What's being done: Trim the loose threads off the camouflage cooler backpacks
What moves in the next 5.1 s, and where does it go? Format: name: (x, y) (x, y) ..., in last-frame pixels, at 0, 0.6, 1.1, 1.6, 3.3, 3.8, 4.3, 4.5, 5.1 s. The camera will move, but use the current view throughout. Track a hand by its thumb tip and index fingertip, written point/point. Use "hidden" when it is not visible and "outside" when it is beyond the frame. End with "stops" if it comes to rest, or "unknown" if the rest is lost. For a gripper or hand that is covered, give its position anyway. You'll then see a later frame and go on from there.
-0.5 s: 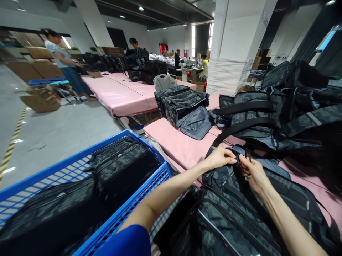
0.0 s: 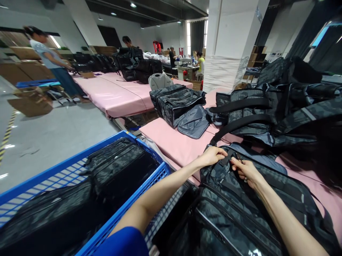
camouflage cooler backpack: (238, 210) (237, 208) (237, 208) (238, 207) hidden (238, 217) (247, 222) (245, 228) (241, 224)
black thread snips: (239, 159) (241, 157) (238, 161) (242, 161) hidden hidden hidden outside outside
right hand: (230, 157)/(234, 164) (234, 155)/(237, 156) (235, 162)/(239, 161) (238, 160)/(241, 161) unknown

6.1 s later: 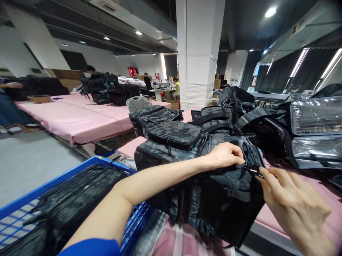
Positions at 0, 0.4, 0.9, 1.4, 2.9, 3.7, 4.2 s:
camouflage cooler backpack: (199, 181) (198, 182) (199, 181) (202, 182) (196, 180) (193, 179) (193, 186)
black thread snips: (254, 171) (254, 170) (254, 172) (264, 180) (254, 179) (245, 183) (259, 176)
left hand: (243, 163)/(242, 164) (244, 164)/(241, 165) (244, 162)/(242, 165) (237, 168)/(234, 171) (228, 147)/(231, 144) (221, 144)/(220, 143) (218, 174)/(227, 177)
right hand: (263, 176)/(266, 170) (262, 175)/(263, 170) (261, 176)/(264, 173) (265, 182)/(267, 176) (241, 175)/(244, 178) (234, 181)/(241, 186) (245, 171)/(247, 170)

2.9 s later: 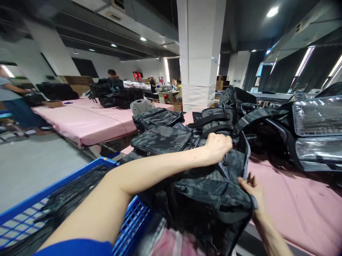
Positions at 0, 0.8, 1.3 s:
camouflage cooler backpack: (192, 181) (190, 180) (190, 188)
black thread snips: (251, 181) (243, 185) (258, 179)
left hand: (224, 148)/(228, 145) (218, 146)/(218, 145) (213, 176)/(223, 179)
right hand: (238, 177)/(242, 180) (232, 184)/(240, 188) (243, 173)/(245, 173)

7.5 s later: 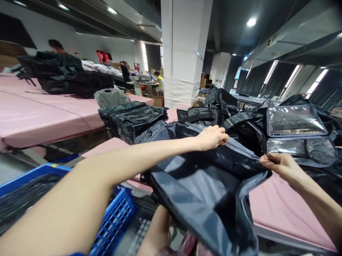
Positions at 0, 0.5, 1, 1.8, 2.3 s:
camouflage cooler backpack: (206, 185) (208, 181) (208, 176) (211, 176) (212, 178)
black thread snips: (272, 159) (254, 148) (238, 140) (227, 140) (225, 137)
left hand: (223, 142)/(224, 141) (218, 140)/(219, 141) (214, 136)/(214, 138) (214, 137)/(214, 138) (217, 144)/(217, 139)
right hand: (260, 159)/(262, 165) (234, 149)/(236, 150) (230, 143)/(232, 139) (230, 139)/(229, 138) (232, 137)/(232, 136)

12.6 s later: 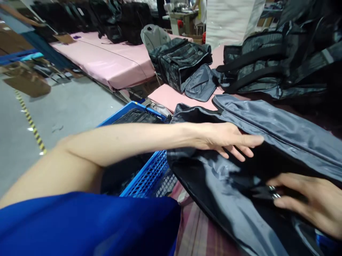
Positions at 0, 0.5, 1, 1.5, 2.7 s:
camouflage cooler backpack: (254, 174) (256, 169) (262, 171) (268, 177) (260, 174)
black thread snips: (266, 193) (304, 176) (320, 190) (320, 193) (313, 151)
left hand: (256, 142)/(252, 147) (263, 124)/(249, 134) (268, 131)/(254, 137) (302, 155)/(283, 155) (284, 151)/(276, 153)
right hand: (276, 194)/(269, 183) (332, 169)/(296, 153) outside/(312, 169) outside/(316, 165) outside/(327, 148)

